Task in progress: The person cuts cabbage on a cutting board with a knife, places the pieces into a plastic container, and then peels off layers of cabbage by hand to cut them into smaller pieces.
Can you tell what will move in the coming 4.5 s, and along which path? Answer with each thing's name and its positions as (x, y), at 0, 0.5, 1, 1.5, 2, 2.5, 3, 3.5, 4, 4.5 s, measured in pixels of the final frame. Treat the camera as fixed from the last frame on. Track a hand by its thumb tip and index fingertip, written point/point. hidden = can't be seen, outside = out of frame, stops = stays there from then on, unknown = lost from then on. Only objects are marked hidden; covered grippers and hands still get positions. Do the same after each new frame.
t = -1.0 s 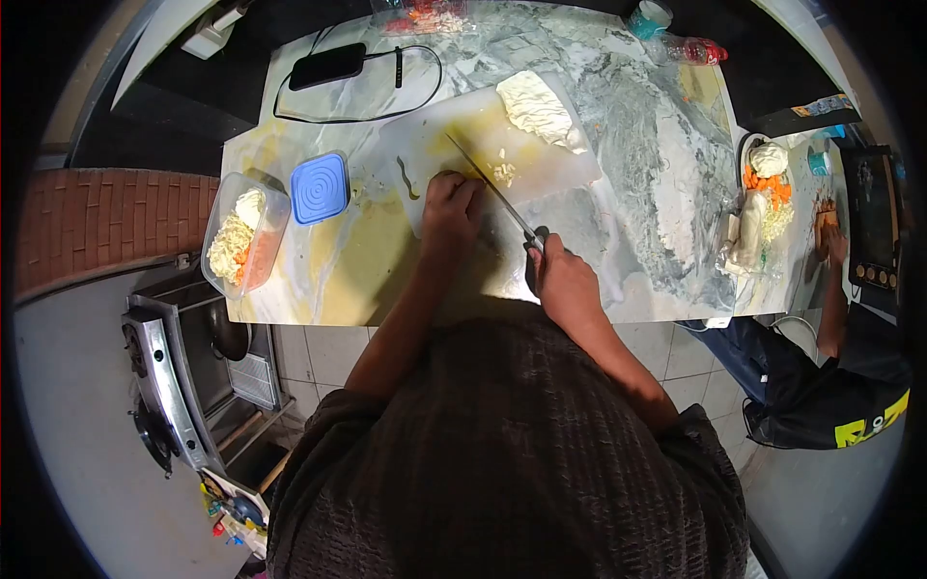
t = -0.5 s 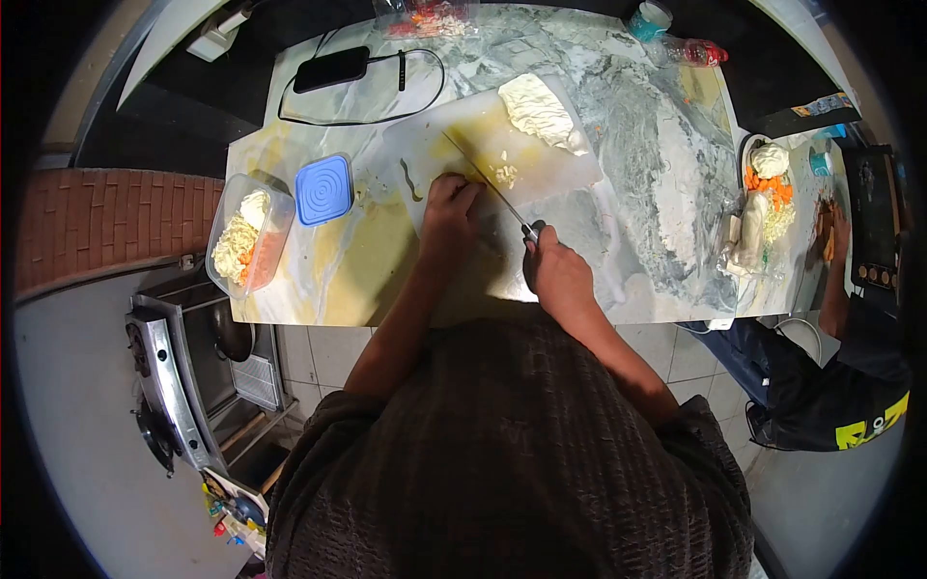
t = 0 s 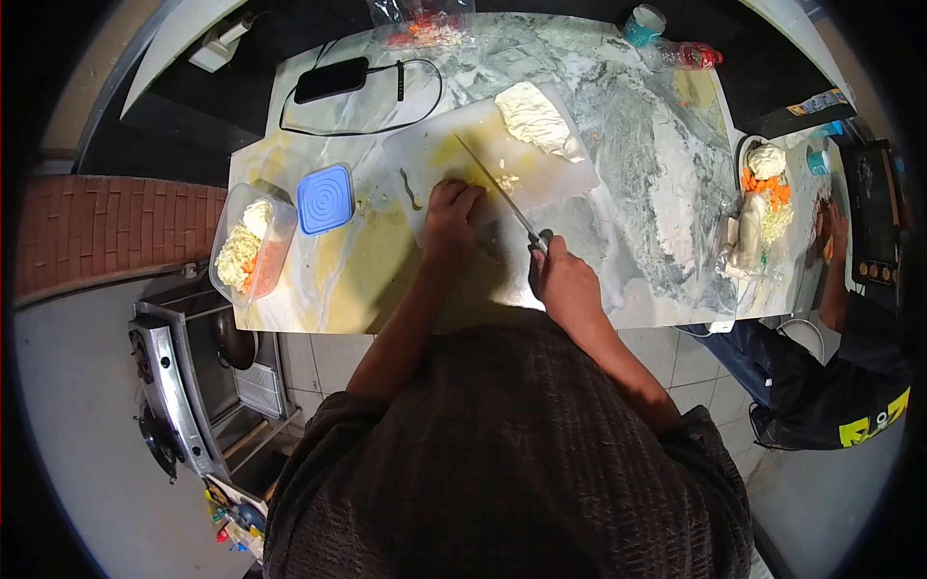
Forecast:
kitchen knife with black handle: (519, 213) (515, 220) (515, 221) (509, 216) (514, 222) (513, 224) (514, 224) (531, 216) (536, 218) (537, 221)
left hand: (477, 201)/(480, 190) (484, 205)/(483, 193) (481, 203)/(478, 195) (479, 205)/(477, 196) (479, 204)/(476, 198) (479, 203)/(476, 199) (477, 201)/(474, 196) (476, 192)/(475, 185) (495, 196)/(495, 179) (490, 189)/(492, 181)
right hand: (538, 253)/(551, 253) (535, 258)/(550, 258) (535, 259)/(548, 256) (527, 251)/(539, 250) (534, 260)/(549, 257) (535, 259)/(549, 257) (536, 260)/(548, 257) (552, 249)/(569, 252) (558, 251)/(576, 246) (561, 256)/(578, 253)

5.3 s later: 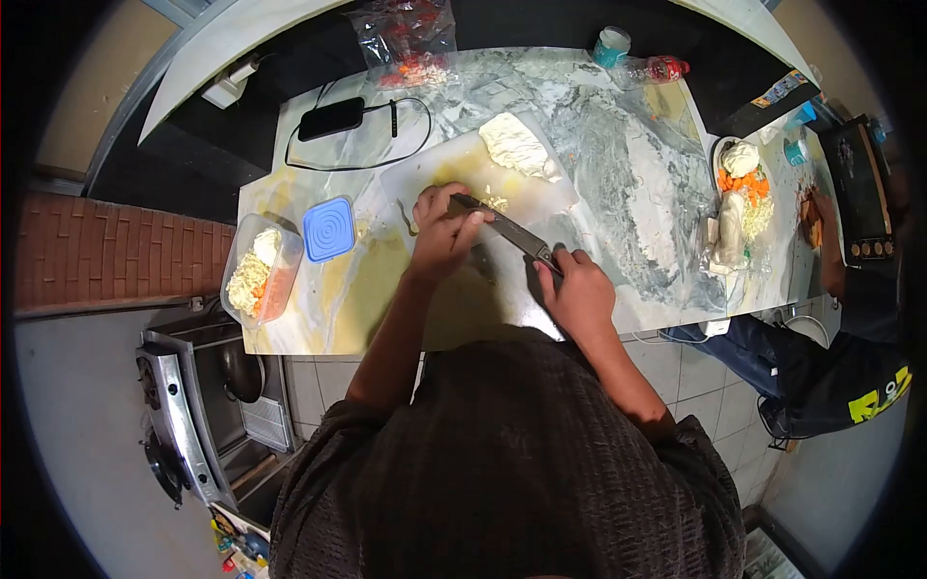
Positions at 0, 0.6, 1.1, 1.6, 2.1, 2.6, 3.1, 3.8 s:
kitchen knife with black handle: (523, 239) (518, 234) (528, 229) (528, 219) (529, 197) (522, 188) (523, 190) (532, 198)
left hand: (479, 219)/(487, 216) (467, 202)/(473, 198) (457, 195)/(458, 188) (469, 208)/(471, 192) (453, 207)/(447, 193) (468, 212)/(467, 202) (480, 210)/(481, 194) (492, 201)/(486, 188)
right hand: (541, 266)/(557, 264) (540, 262)/(554, 259) (548, 261)/(565, 263) (555, 253)/(563, 252) (555, 229)/(565, 221) (528, 214)/(532, 200) (512, 212)/(512, 200) (549, 218)/(561, 200)

